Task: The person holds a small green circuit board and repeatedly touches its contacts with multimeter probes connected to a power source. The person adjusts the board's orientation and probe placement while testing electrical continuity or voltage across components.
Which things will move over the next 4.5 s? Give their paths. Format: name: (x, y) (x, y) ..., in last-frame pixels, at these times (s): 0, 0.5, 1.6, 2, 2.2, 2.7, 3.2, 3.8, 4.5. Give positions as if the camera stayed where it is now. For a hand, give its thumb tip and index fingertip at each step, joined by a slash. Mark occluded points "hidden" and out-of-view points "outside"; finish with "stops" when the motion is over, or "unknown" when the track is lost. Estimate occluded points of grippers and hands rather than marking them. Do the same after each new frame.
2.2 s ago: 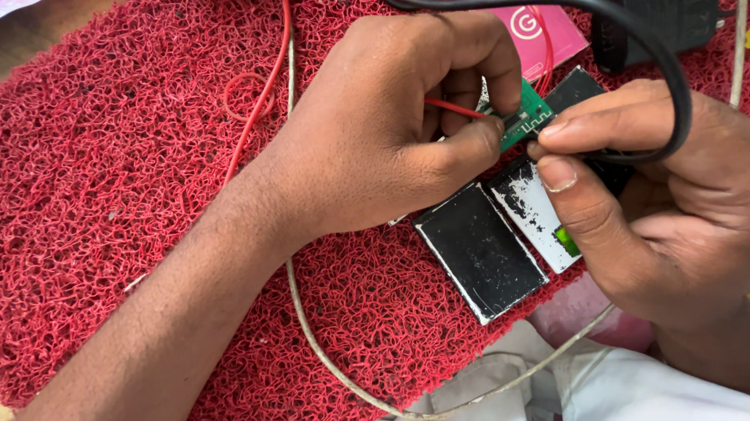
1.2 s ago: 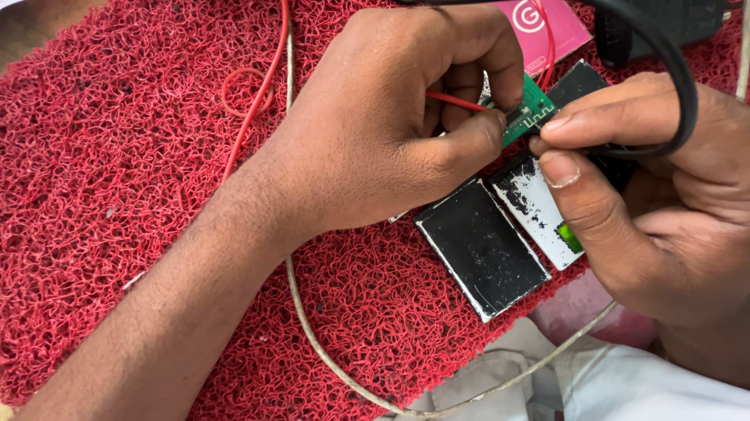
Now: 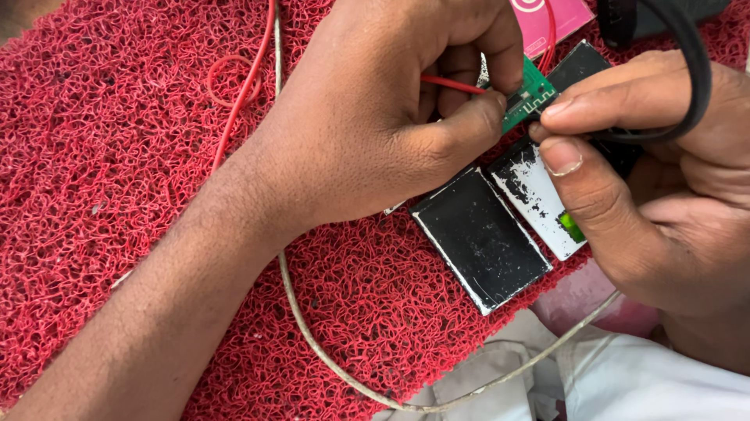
small green circuit board: (525, 99) (525, 96) (525, 100) (526, 101) (526, 101) (517, 103) stops
black probe with cable: (607, 136) (608, 134) (610, 138) (610, 137) (612, 135) (626, 129) (627, 123) (622, 126) (619, 129)
left hand: (479, 112)/(502, 80) (475, 113)/(497, 81) (482, 112)/(495, 83) (477, 111)/(498, 80) (482, 112)/(495, 83) (468, 96)/(486, 79) (472, 99)/(477, 82) (474, 102)/(474, 78) (477, 100)/(481, 77)
right hand: (553, 144)/(575, 117) (557, 147)/(575, 118) (557, 151)/(574, 124) (557, 152)/(574, 119) (555, 148)/(575, 118) (574, 129)/(592, 116) (578, 134)/(587, 120) (566, 136)/(580, 124) (565, 141)/(577, 126)

